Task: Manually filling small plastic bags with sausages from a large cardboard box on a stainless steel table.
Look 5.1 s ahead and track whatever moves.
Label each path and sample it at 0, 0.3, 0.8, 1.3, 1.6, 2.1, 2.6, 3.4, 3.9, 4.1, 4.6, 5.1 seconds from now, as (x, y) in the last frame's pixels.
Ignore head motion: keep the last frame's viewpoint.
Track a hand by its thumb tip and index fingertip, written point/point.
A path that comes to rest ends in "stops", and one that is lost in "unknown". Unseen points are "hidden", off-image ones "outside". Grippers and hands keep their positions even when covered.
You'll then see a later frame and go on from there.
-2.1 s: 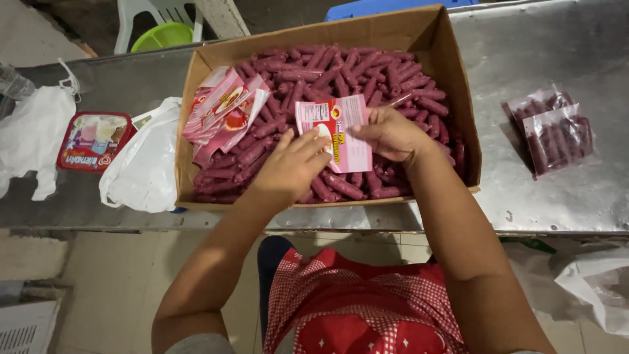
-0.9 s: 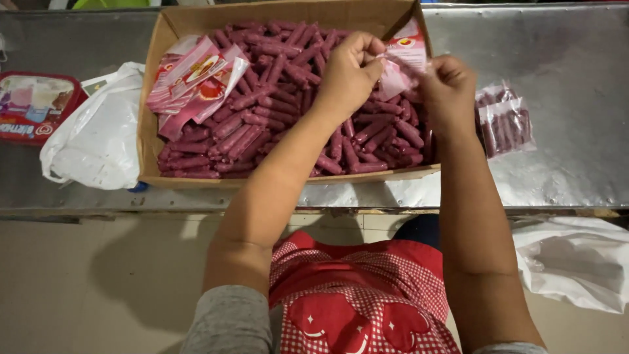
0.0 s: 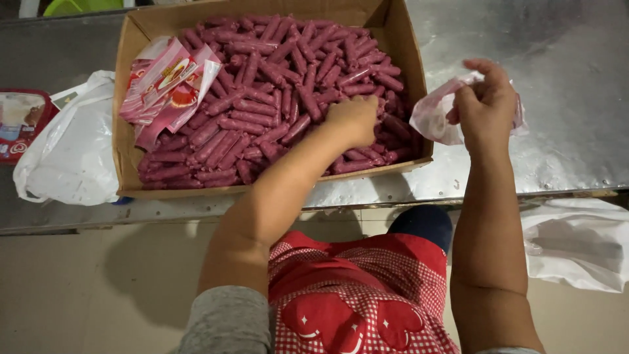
pink printed plastic bag: (440, 110) (441, 115) (431, 109) (432, 122) (420, 128) (392, 122) (379, 125) (369, 125) (370, 124) (367, 126) (355, 124) (349, 107)
handful of red sausages: hidden hidden hidden hidden (322, 119) (338, 127) (347, 144) (342, 149) (330, 138) (323, 139) (312, 131) (327, 133)
left hand: (368, 131)/(372, 107) (350, 100)/(361, 78) (295, 109)/(320, 105) (298, 115)/(304, 98) (323, 138)/(321, 113) (333, 149)/(335, 105) (334, 159)/(358, 105) (335, 156)/(344, 133) (331, 162)/(341, 123) (336, 144)/(339, 125) (328, 133)/(325, 115) (341, 122)/(329, 118)
right hand: (464, 92)/(458, 71) (459, 88)/(452, 81) (448, 96)/(453, 82) (452, 103)/(438, 88) (431, 98)/(425, 88) (399, 91)/(392, 81) (371, 95)/(370, 85) (357, 107)/(354, 99) (363, 96)/(362, 92) (353, 96)/(350, 92) (340, 94)/(338, 93) (330, 92)/(330, 91)

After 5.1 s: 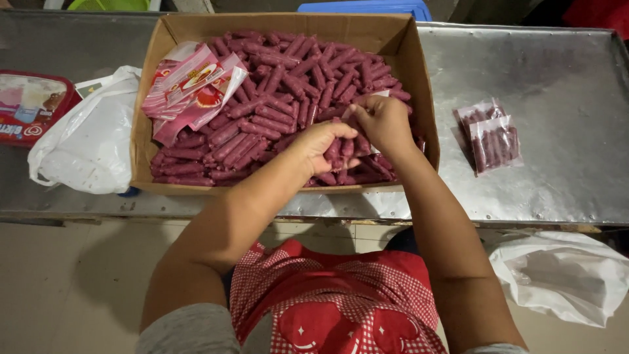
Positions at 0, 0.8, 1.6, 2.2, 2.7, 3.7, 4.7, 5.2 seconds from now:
pink printed plastic bag: (366, 123) (369, 133) (380, 98) (357, 99) (362, 102) (370, 106) (378, 103) (379, 106)
handful of red sausages: (343, 145) (347, 123) (353, 113) (343, 98) (354, 103) (366, 104) (376, 102) (376, 107)
left hand: (358, 135)/(347, 131) (349, 126)/(344, 106) (350, 127)/(358, 98) (329, 85)/(336, 72) (333, 97)/(339, 80) (340, 108)/(343, 92) (367, 80)/(355, 55) (376, 79)/(370, 64)
right hand: (350, 108)/(349, 106) (365, 101)/(362, 106) (369, 96)/(367, 91) (372, 94)/(357, 92) (379, 95)/(355, 85) (378, 104)/(360, 91) (394, 93)/(378, 81) (394, 95)/(374, 86)

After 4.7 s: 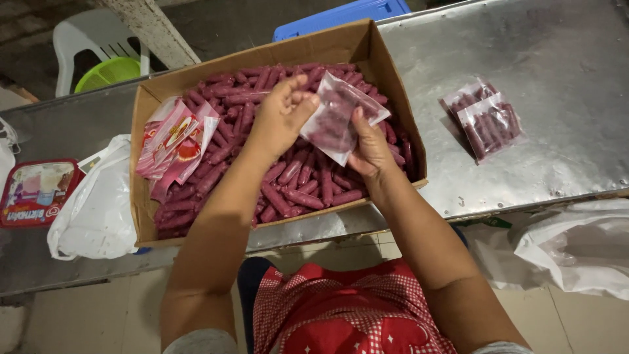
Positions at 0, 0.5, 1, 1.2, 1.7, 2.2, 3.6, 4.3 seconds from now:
pink printed plastic bag: (340, 117) (342, 119) (346, 118) (344, 116) (346, 118) (347, 119) (517, 153) (500, 142)
left hand: (319, 100)/(306, 78) (328, 96)/(322, 83) (330, 114)/(326, 103) (325, 106)/(319, 100) (328, 101)/(320, 88) (339, 99)/(336, 104) (554, 132)/(549, 133) (506, 134)/(504, 133)
right hand: (352, 105)/(338, 95) (355, 106)/(338, 99) (346, 108)/(342, 98) (345, 110)/(331, 93) (341, 111)/(339, 97) (366, 104)/(342, 105) (539, 159)/(573, 139) (467, 156)/(534, 126)

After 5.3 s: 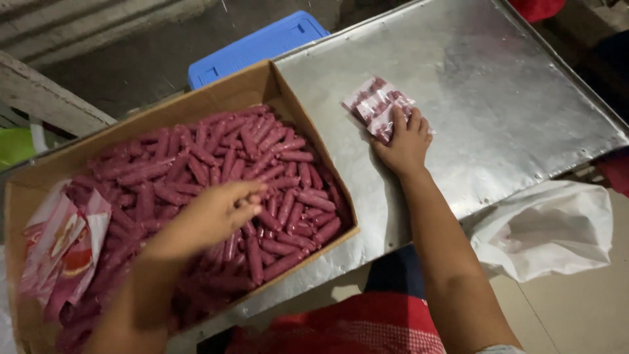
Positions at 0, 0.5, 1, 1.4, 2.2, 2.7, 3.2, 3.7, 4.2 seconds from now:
pink printed plastic bag: (395, 123) (341, 91) (321, 88) (317, 90) (317, 90) (317, 90) (317, 90) (319, 82) (315, 68)
filled sausage pack: (366, 96) (321, 68) (307, 53) (305, 59) (293, 42) (288, 38) stops
filled sausage pack: (379, 107) (329, 76) (310, 63) (295, 61) (295, 61) (299, 66) (311, 65) (297, 50) (297, 50)
left hand: (259, 209)/(266, 185) (251, 213)/(261, 196) (241, 221)/(250, 208) (248, 221)/(252, 206) (249, 234)/(256, 215) (247, 225)/(255, 211) (246, 215)/(256, 201) stops
right hand: (370, 141)/(396, 107) (315, 112)/(347, 80) (319, 79)/(336, 63) (320, 46)/(333, 52) (316, 28)/(318, 32) (321, 50)/(326, 51) (334, 46)/(336, 54) (309, 96)/(349, 53) (306, 95)/(326, 52)

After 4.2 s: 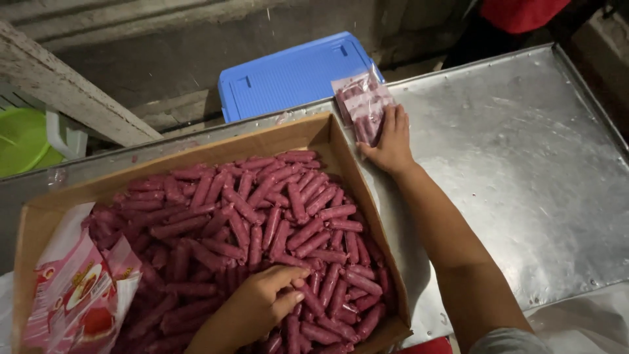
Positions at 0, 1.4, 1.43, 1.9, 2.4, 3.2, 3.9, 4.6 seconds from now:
pink printed plastic bag: (374, 120) (378, 132) stops
pink printed plastic bag: hidden (85, 307) (85, 307) (69, 268) (102, 286) (279, 210) (307, 182) (348, 174)
left hand: (297, 294)/(307, 272) (91, 274)/(83, 251) (80, 278)/(73, 255) (116, 264)/(106, 243) (93, 258)/(97, 239) (260, 250)/(272, 235) (289, 198)/(289, 199) (316, 232)/(300, 188)
right hand: (359, 145)/(389, 104) (275, 229)/(270, 202) (270, 227)/(265, 203) (282, 229)/(281, 221) (295, 217)/(278, 225) (296, 194)/(299, 194) (338, 169)/(343, 167) (373, 161)/(372, 150)

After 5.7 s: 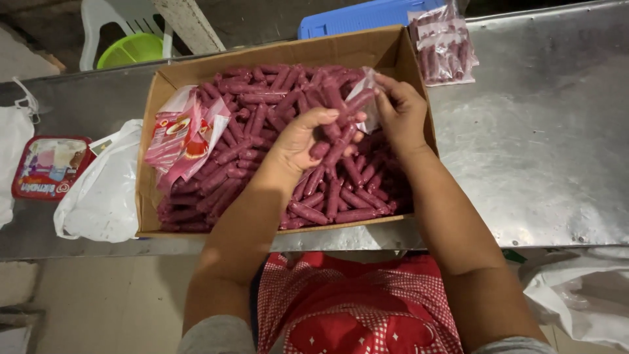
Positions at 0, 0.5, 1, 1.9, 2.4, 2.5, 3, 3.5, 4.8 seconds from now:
pink printed plastic bag: (366, 100) (364, 113) (365, 114) (357, 119) (354, 112) (353, 111) (361, 111) (362, 112) (324, 110)
handful of red sausages: (336, 118) (337, 112) (334, 103) (350, 126) (349, 127) (345, 135) (342, 121) (350, 122) (324, 108)
left hand: (345, 107)/(353, 109) (338, 91)/(352, 109) (357, 101)/(349, 99) (355, 150)/(353, 142) (364, 149)/(353, 141) (367, 143)/(352, 139) (341, 85)/(347, 68) (357, 136)/(356, 110) (315, 107)/(325, 80)
right hand: (376, 92)/(376, 78) (367, 96)/(363, 85) (372, 89)/(365, 86) (363, 95)/(356, 93) (359, 99)/(353, 92) (359, 98)/(352, 92) (374, 87)/(366, 86) (374, 88)/(367, 88) (328, 107)/(329, 110)

